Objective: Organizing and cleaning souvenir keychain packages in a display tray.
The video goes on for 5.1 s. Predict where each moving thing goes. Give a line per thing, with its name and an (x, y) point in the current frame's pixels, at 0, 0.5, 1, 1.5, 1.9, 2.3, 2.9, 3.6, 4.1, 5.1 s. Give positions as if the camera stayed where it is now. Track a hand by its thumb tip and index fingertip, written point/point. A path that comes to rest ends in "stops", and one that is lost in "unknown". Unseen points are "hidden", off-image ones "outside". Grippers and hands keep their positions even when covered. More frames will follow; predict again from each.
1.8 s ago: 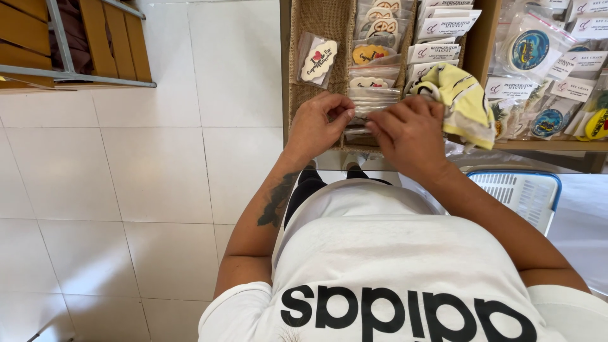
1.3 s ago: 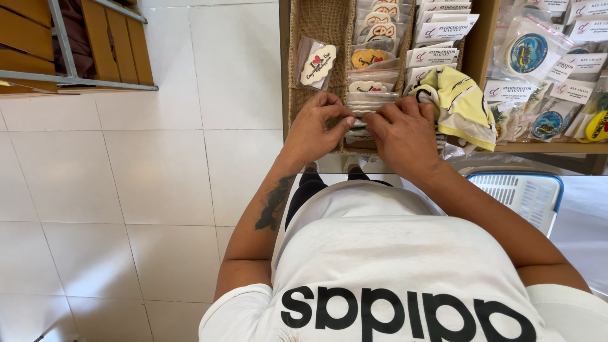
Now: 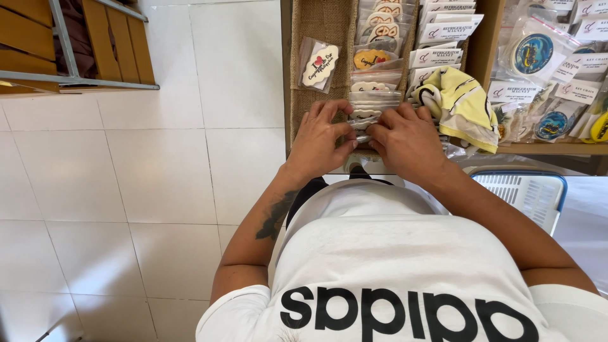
yellow and white cloth: (460, 105) (460, 105) (446, 91) (475, 67) (389, 95) (399, 80) (403, 77) (354, 107) (406, 69) (419, 78)
bagged white I-love souvenir: (319, 66) (319, 66) (319, 66) (323, 60) (326, 58) (329, 63) (337, 77) (353, 73) (359, 97) (364, 115)
left hand: (353, 146)/(349, 142) (354, 131)/(351, 121) (351, 128)/(354, 117) (325, 94)/(325, 72) (322, 83)/(325, 64) (327, 71)/(314, 50) (330, 86)/(323, 62) (346, 104)/(334, 73) (340, 104)/(345, 82) (345, 115)/(346, 101)
right hand: (369, 140)/(374, 133) (367, 140)/(369, 136) (431, 123)/(446, 75) (491, 90)/(495, 53) (395, 97)/(394, 62) (413, 66)/(386, 56) (404, 74)/(412, 40) (350, 122)/(354, 90) (382, 104)/(385, 85) (396, 116)/(395, 97)

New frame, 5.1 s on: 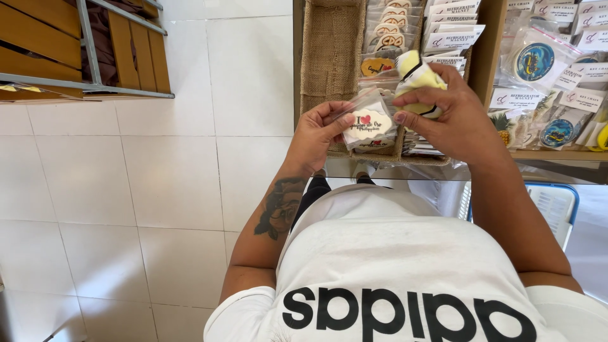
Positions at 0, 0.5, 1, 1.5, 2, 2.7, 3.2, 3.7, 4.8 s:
yellow and white cloth: (419, 84) (407, 79) (463, 69) (473, 70) (526, 65) (526, 67) outside outside outside
bagged white I-love souvenir: (368, 122) (369, 117) (378, 146) stops
bagged round blue souvenir: (534, 62) (534, 62) (534, 62) (534, 62) (534, 62) (534, 62) (534, 62) (534, 62) (558, 57)
left hand: (348, 119)/(350, 107) (353, 114)/(355, 107) (374, 148)/(380, 139) (371, 146)/(372, 143) (370, 137)/(361, 101) (373, 134)/(352, 102) (411, 144)/(389, 102) (546, 83)/(555, 56) (580, 77)/(574, 54)
right hand: (398, 120)/(397, 102) (390, 111)/(388, 101) (443, 94)/(442, 79) (462, 79)/(476, 38) (537, 58)/(568, 20) (535, 59)/(559, 25) outside outside outside

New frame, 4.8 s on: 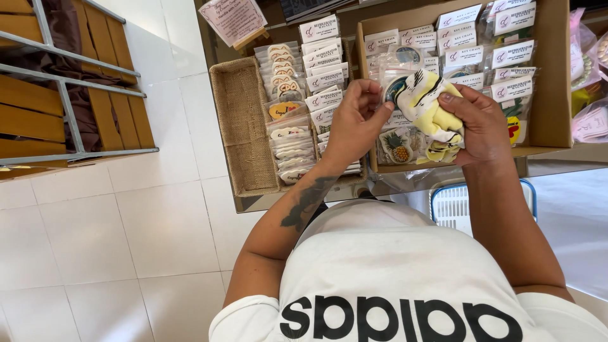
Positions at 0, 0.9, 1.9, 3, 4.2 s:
yellow and white cloth: (429, 109) (362, 105) (294, 139) (228, 99) (273, 101)
bagged round blue souvenir: (397, 89) (343, 121) (272, 122) (243, 80) (236, 82)
left hand: (390, 110)/(381, 92) (332, 140)/(331, 115) (245, 135)/(237, 117) (201, 85)/(196, 75) (210, 107)/(201, 89)
right hand: (447, 99)/(442, 85) (365, 109)/(357, 87) (286, 134)/(280, 120) (220, 96)/(209, 78) (274, 88)/(271, 74)

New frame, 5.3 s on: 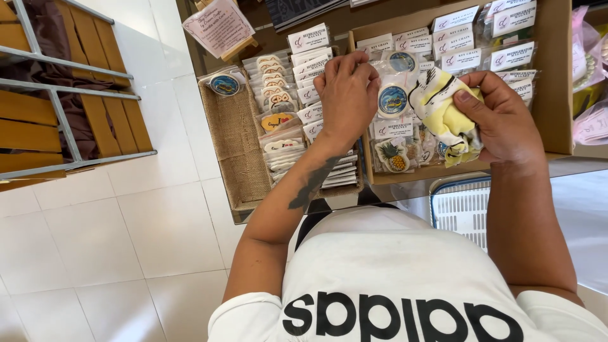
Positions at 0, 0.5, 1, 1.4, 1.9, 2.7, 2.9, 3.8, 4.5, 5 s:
yellow and white cloth: (447, 114) (442, 102) (388, 103) (357, 121) (243, 144) (211, 129) (212, 127) (229, 145) (415, 128) (428, 129)
bagged round blue souvenir: (392, 99) (379, 99) (355, 115) (315, 135) (238, 144) (216, 115) (217, 115) (221, 107) stops
left hand: (376, 83)/(373, 80) (353, 87)/(356, 84) (336, 133)/(312, 83) (293, 152)/(268, 106) (211, 163)/(181, 127) (193, 121)/(164, 98) (191, 118)/(167, 97) (203, 129)/(160, 104) (348, 119)/(349, 92) (366, 99)/(363, 96)
right hand: (462, 95)/(461, 86) (452, 93)/(462, 79) (386, 113)/(390, 91) (357, 119)/(344, 113) (227, 149)/(227, 136) (200, 129)/(202, 121) (201, 128)/(203, 119) (220, 148)/(216, 133) (416, 120)/(418, 101) (426, 122)/(427, 103)

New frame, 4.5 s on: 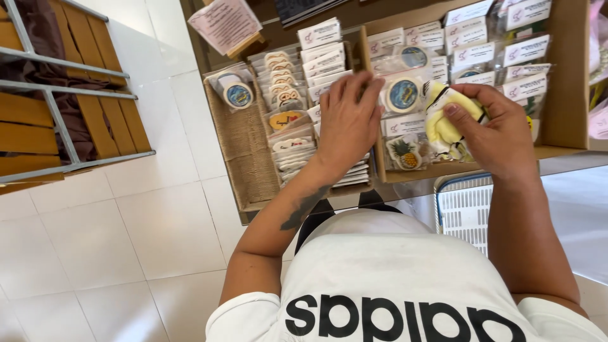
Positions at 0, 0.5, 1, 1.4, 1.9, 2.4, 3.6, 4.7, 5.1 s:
yellow and white cloth: (448, 118) (460, 120) (456, 106) (414, 105) (353, 125) (367, 143) (259, 145) (264, 146) (283, 152)
bagged round blue souvenir: (404, 93) (407, 97) (392, 97) (375, 115) (342, 107) (332, 143) (242, 120) (249, 120) (244, 117)
left hand: (377, 110)/(381, 81) (395, 90)/(393, 87) (364, 86)/(371, 78) (370, 128)/(358, 91) (358, 136)/(349, 99) (316, 154)/(314, 130) (218, 125)/(215, 118) (233, 132)/(237, 120) (256, 146)/(252, 129)
right hand: (450, 110)/(451, 91) (459, 112)/(459, 93) (467, 94)/(476, 71) (406, 112)/(410, 92) (356, 140)/(347, 127) (352, 153)/(350, 137) (249, 153)/(247, 147) (254, 156)/(255, 147) (273, 160)/(270, 153)

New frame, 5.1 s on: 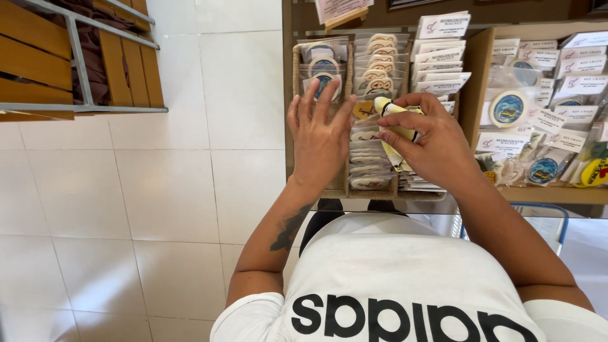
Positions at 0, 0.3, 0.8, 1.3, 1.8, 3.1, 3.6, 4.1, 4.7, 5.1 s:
yellow and white cloth: (397, 128) (439, 137) (574, 128) (572, 130) (552, 127) (547, 137) (571, 158) outside (595, 132) (576, 126)
bagged round blue souvenir: (507, 108) (507, 108) (507, 108) (507, 108) (507, 108) (524, 99) (547, 96) (512, 120) (501, 134) (494, 133)
left hand: (353, 117)/(356, 98) (410, 132)/(415, 110) (500, 125)/(514, 100) (462, 123)/(477, 113) (445, 136)/(460, 120) (516, 92)/(514, 89) (534, 87)/(536, 77) (507, 131)/(504, 105) (499, 149)/(505, 122) (492, 150)/(497, 121)
right hand: (382, 136)/(381, 127) (425, 145)/(424, 131) (606, 113)/(584, 91) (598, 116)/(580, 89) (582, 115)/(565, 84) (538, 147)/(549, 117) (568, 161)/(563, 128) outside (583, 139)/(607, 110) (569, 132)/(591, 104)

